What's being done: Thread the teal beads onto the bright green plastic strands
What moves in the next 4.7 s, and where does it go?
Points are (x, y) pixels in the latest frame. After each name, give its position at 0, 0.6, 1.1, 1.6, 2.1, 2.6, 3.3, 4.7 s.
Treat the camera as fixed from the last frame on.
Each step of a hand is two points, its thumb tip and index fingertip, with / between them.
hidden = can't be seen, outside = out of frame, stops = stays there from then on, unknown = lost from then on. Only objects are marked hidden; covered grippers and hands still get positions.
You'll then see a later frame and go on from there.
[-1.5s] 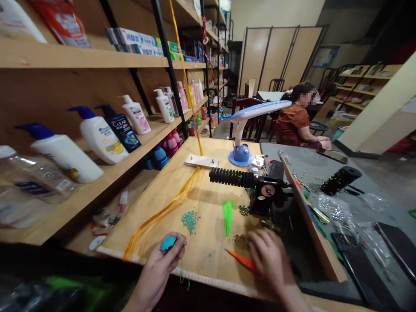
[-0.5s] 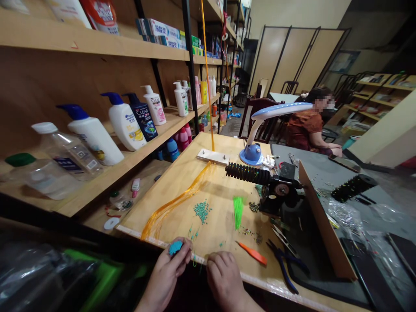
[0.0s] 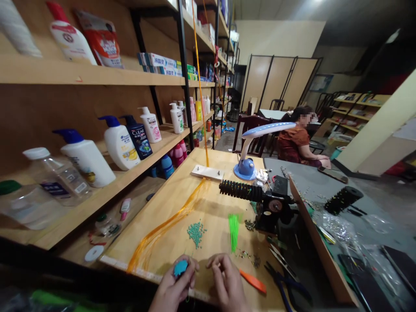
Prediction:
teal bead cluster: (180, 268) (204, 249) (210, 245) (213, 242) (211, 240) (210, 239) (210, 238) (206, 229)
thin green strand: (201, 275) (215, 256) (219, 253) (221, 251) (222, 249) hidden hidden (214, 240)
left hand: (195, 263)/(195, 272) (217, 246)/(216, 247) (225, 245)/(218, 254) (226, 241)/(221, 245) (225, 243)/(219, 239) (225, 243)/(217, 235) (223, 241)/(217, 233) (222, 231)/(212, 225)
right hand: (216, 266)/(212, 272) (225, 245)/(220, 243) (228, 248)/(222, 243) (224, 248)/(226, 257) (234, 243)/(229, 252) (224, 246)/(223, 256) (218, 248)/(221, 256) (216, 240)/(219, 247)

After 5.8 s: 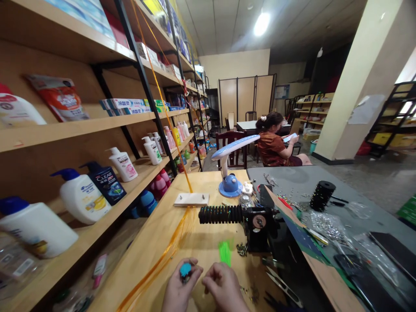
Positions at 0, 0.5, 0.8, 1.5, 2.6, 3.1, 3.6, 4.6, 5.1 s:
teal bead cluster: (187, 271) (187, 269) (188, 268) (190, 264) hidden hidden (220, 273) (226, 276) (226, 276)
thin green strand: hidden hidden hidden (205, 268) (215, 260) (229, 267) (231, 271) (236, 280) (236, 280)
small green lighter: (272, 264) (272, 264) (272, 264) (272, 264) (272, 264) (272, 264) (264, 267) (246, 275) (246, 275)
right hand: (206, 280)/(207, 285) (205, 281)/(203, 278) (208, 279)/(204, 276) (207, 273)/(206, 276) (213, 247)/(218, 253) (233, 261)/(228, 265) unknown

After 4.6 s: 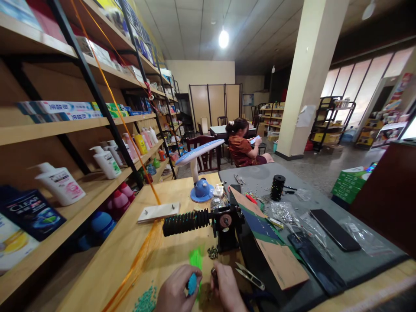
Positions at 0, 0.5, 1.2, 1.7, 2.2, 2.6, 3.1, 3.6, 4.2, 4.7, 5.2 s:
teal bead cluster: (192, 283) (192, 283) (192, 283) (185, 279) (185, 285) (179, 283) (173, 283) (174, 284) (173, 284) stops
thin green strand: (202, 283) (202, 284) (203, 283) (203, 280) (202, 278) (199, 274) (189, 282) (180, 284) (184, 284) hidden hidden
small green lighter: (214, 275) (213, 275) (213, 275) (226, 264) (237, 256) stops
left hand: (198, 279)/(200, 281) (196, 278)/(199, 280) (198, 277)/(200, 280) (201, 274)/(197, 280) (199, 278)/(196, 283) (195, 277)/(193, 281) (183, 280)/(184, 287) (181, 286)/(179, 295) (181, 282)/(183, 289) (177, 284)/(178, 284) (178, 282)/(179, 287)
right hand: (216, 256)/(212, 284) (214, 256)/(212, 286) (213, 256)/(212, 283) (230, 256)/(231, 256) (200, 268)/(202, 275) (203, 265)/(199, 263) (194, 266)/(197, 274) (175, 275)/(182, 281) (184, 274)/(189, 283) (179, 279)/(186, 288) (179, 276)/(186, 286)

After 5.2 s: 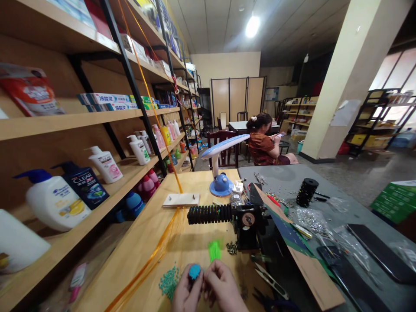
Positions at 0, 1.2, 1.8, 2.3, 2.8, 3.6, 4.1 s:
teal bead cluster: (194, 272) (162, 249) (165, 247) (168, 246) (172, 261) (147, 266) (156, 260)
thin green strand: hidden hidden (189, 266) (184, 273) hidden hidden hidden
left hand: (203, 271)/(201, 275) (177, 244)/(177, 243) unknown
right hand: (203, 265)/(208, 276) (195, 270)/(202, 280) (190, 263)/(191, 270) (189, 266)/(190, 275) (191, 275)/(190, 264) (194, 287)/(200, 293) (195, 284)/(201, 292)

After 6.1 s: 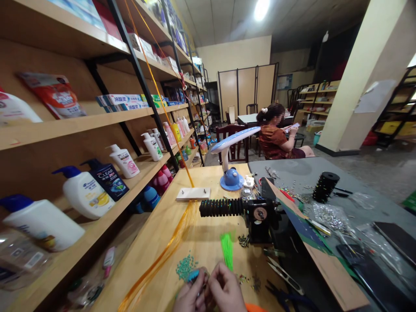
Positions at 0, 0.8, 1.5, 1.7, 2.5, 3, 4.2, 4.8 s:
teal bead cluster: (193, 276) (194, 275) (192, 276) (189, 269) (197, 267) (203, 265) stops
thin green strand: (208, 278) (208, 275) (208, 272) (212, 270) (223, 266) stops
left hand: (202, 270)/(205, 281) (202, 270)/(205, 283) (206, 267)/(205, 271) (203, 261)/(200, 265) unknown
right hand: (205, 273)/(212, 284) (206, 273)/(211, 284) (208, 267)/(210, 276) (212, 268)/(211, 271) (225, 251)/(227, 258) (223, 266)/(229, 276) (219, 266)/(225, 274) (222, 269)/(228, 277)

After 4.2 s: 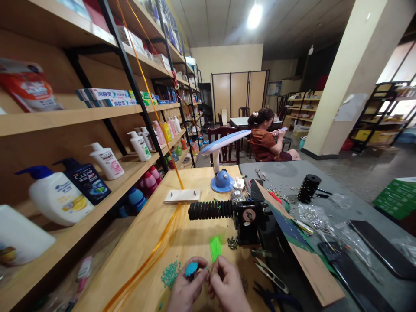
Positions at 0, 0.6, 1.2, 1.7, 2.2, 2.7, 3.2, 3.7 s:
teal bead cluster: (191, 269) (191, 268) (191, 269) (192, 269) (193, 272) (193, 267) (181, 258) (198, 268)
thin green strand: (209, 271) (209, 271) (210, 270) (210, 270) (209, 268) (209, 268) (211, 266) (214, 264)
left hand: (207, 268)/(203, 264) (206, 266)/(203, 264) (206, 267)/(202, 264) (206, 267)/(203, 264) (206, 266)/(204, 264) (209, 266)/(203, 266) (193, 254)/(189, 254) (211, 266)/(209, 263)
right hand: (207, 270)/(213, 278) (210, 273)/(216, 281) (210, 273)/(215, 280) (209, 272)/(215, 280) (209, 271)/(213, 279) (210, 269)/(211, 276) (215, 268)/(217, 268) (213, 260)/(215, 260)

